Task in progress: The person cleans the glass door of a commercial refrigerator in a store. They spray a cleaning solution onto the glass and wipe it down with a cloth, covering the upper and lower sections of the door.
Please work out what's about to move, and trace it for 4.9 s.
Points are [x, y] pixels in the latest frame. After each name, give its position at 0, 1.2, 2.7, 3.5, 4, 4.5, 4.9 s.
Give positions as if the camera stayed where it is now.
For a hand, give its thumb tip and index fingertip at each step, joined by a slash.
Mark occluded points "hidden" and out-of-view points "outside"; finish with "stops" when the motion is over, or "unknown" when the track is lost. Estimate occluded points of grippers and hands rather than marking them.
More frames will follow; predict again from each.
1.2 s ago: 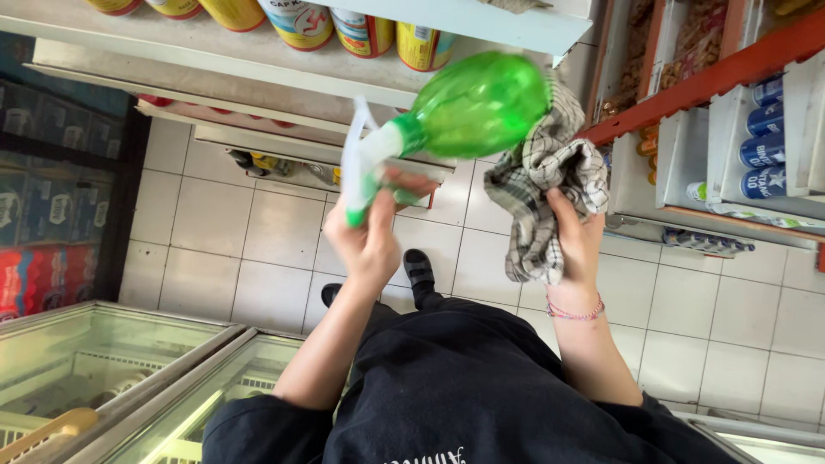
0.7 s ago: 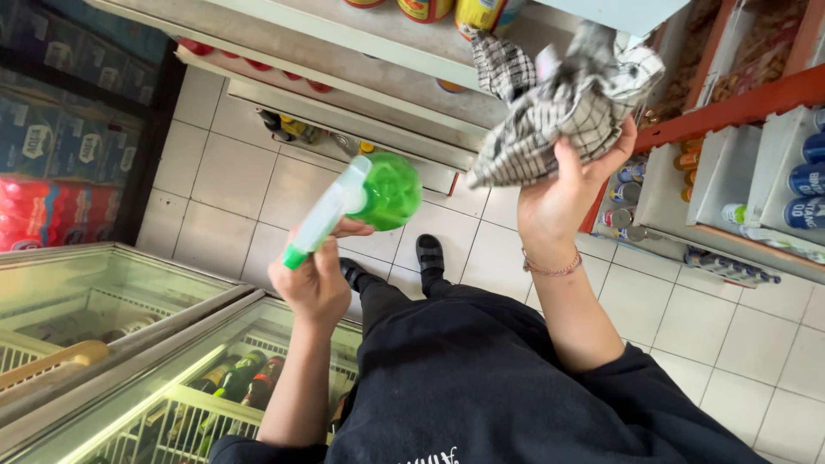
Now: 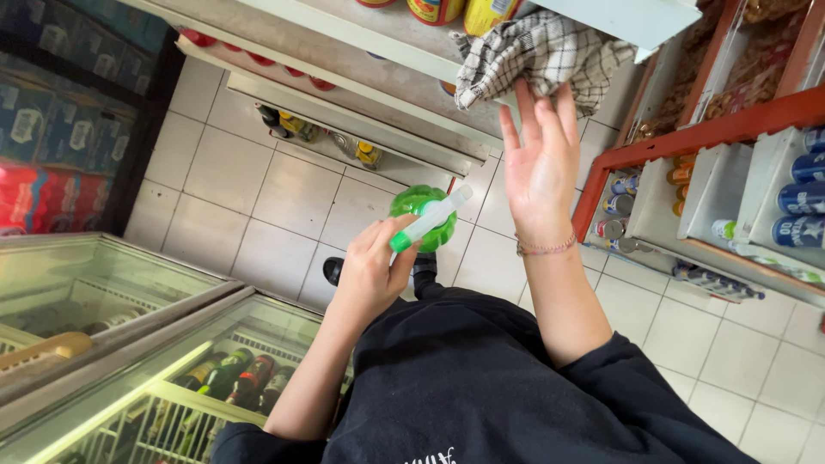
green spray bottle: [423, 219] [30, 424] outside hidden hidden outside outside
left hand: [414, 238]/[411, 218] outside outside unknown
right hand: [539, 107]/[561, 71] [154, 394]/[7, 370] outside unknown

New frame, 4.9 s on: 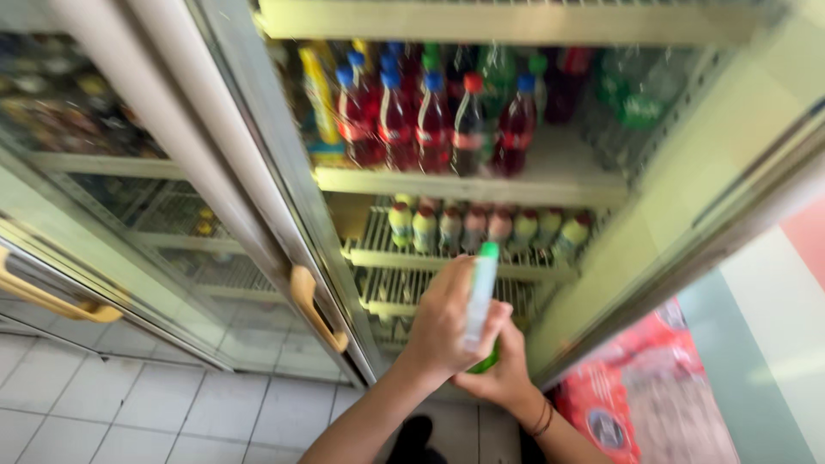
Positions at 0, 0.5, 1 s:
green spray bottle: [482, 322] [467, 300] [412, 294]
left hand: [504, 305]/[481, 262] [478, 279]/[466, 262] [426, 277]/[409, 265]
right hand: [451, 368]/[471, 312] [446, 344]/[463, 303] [393, 334]/[394, 312]

